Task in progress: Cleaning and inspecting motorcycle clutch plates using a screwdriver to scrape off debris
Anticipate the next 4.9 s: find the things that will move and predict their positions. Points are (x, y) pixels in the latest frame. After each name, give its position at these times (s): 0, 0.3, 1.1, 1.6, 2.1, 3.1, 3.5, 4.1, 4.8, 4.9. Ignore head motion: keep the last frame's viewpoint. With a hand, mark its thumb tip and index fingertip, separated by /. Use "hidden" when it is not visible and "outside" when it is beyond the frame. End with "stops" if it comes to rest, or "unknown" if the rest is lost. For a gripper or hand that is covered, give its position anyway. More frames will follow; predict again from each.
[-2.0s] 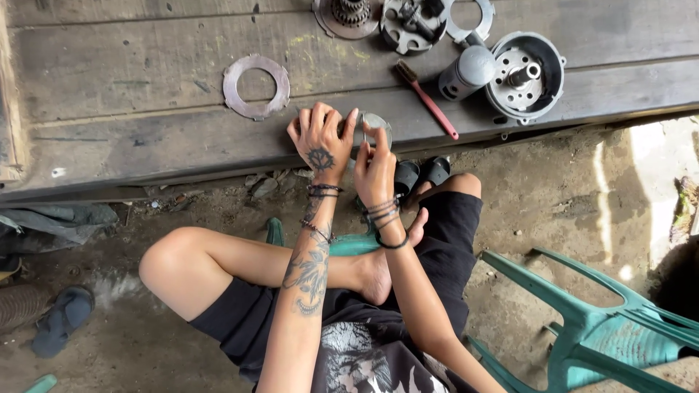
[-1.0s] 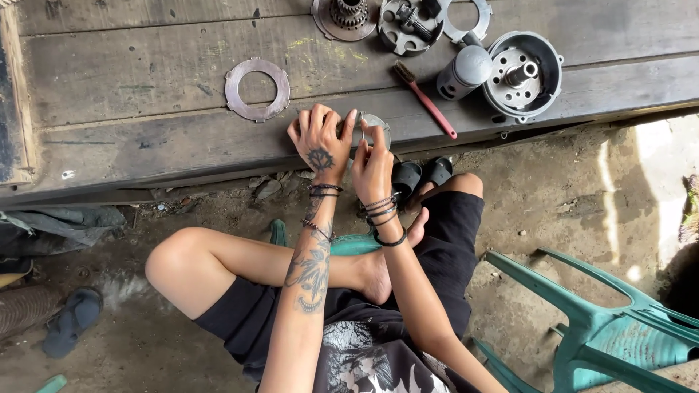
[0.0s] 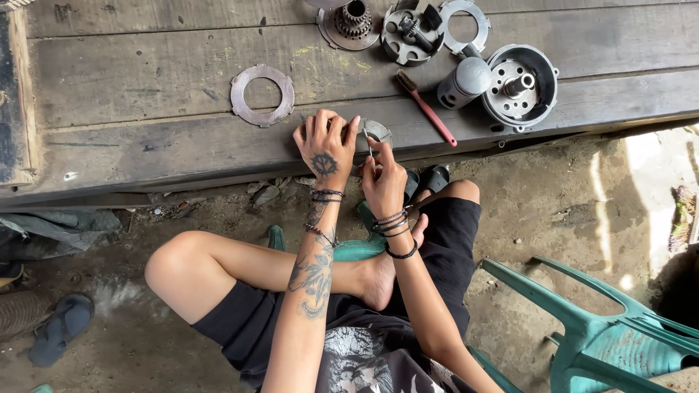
small black-handled screwdriver: (371, 154) (369, 151) (368, 151) (368, 152) (369, 153) (369, 151) (398, 182) (406, 177) (417, 145) (406, 148)
left hand: (359, 114)/(343, 132) (359, 115)/(343, 132) (359, 115)/(343, 132) (358, 114)/(342, 133) (359, 114)/(342, 132) (358, 115)/(341, 132) (352, 112)/(339, 132) (343, 114)/(340, 131) (360, 120)/(345, 132) (361, 120)/(347, 130)
right hand: (372, 160)/(367, 143) (373, 162)/(367, 145) (373, 158)/(366, 141) (373, 160)/(366, 143) (373, 159)/(367, 143) (372, 156)/(366, 141) (389, 171)/(389, 171) (396, 165)/(395, 163) (416, 141)/(404, 128) (405, 147)/(405, 124)

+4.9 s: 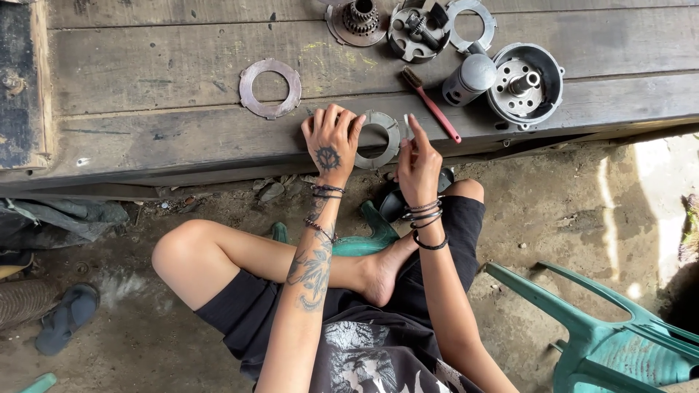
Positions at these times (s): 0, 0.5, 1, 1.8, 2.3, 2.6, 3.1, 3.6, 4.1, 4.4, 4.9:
small black-handled screwdriver: (410, 142) (374, 146) stops
right hand: (409, 142)/(409, 118) (375, 145)/(372, 131) (375, 142)/(370, 134) (374, 143)/(370, 139) (373, 139)/(369, 133) (373, 139)/(369, 133) (373, 141)/(370, 136) (373, 141)/(369, 133) (372, 140)/(369, 135) (372, 138)/(368, 132) (374, 143)/(370, 137)

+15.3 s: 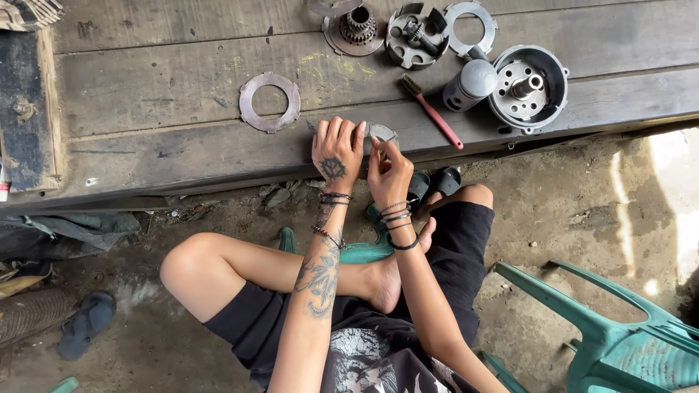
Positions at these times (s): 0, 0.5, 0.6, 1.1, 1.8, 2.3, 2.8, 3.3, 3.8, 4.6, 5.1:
grey grooved clutch friction plate: (372, 151) (371, 149) (371, 149) (371, 151) (370, 152) (369, 149) (369, 153) (360, 176) (378, 209) (409, 210) (426, 229)
small black-handled screwdriver: (377, 153) (376, 152) (377, 154) (377, 151) (376, 151) (374, 142) (378, 159) (446, 223) (421, 233) (453, 252) (468, 278)
left hand: (365, 121)/(353, 135) (364, 120)/(352, 134) (364, 119)/(352, 134) (365, 120)/(352, 134) (365, 121)/(352, 135) (365, 121)/(352, 135) (364, 122)/(352, 136) (326, 151)/(335, 176) (339, 186)/(351, 210) outside unknown
right hand: (376, 150)/(372, 146) (376, 150)/(372, 146) (377, 151)/(372, 148) (377, 146)/(372, 143) (376, 147)/(372, 145) (377, 141)/(371, 137) (380, 157)/(376, 152) (454, 210)/(443, 202) (411, 220)/(403, 217) (447, 224)/(442, 229) (468, 247)/(460, 256)

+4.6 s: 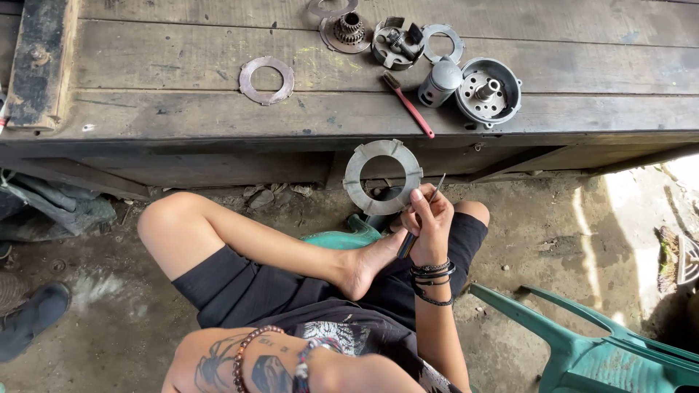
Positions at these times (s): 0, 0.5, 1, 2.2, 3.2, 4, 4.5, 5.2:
grey grooved clutch friction plate: (382, 177) (396, 187) (386, 180) (346, 125) stops
small black-handled screwdriver: (421, 217) (432, 234) (423, 225) (381, 135) (361, 131) (355, 130) stops
right hand: (416, 190)/(411, 196) (432, 204)/(426, 213) (421, 194)/(417, 205) (379, 138)/(379, 120) (357, 129)/(354, 119) (357, 129)/(352, 126) stops

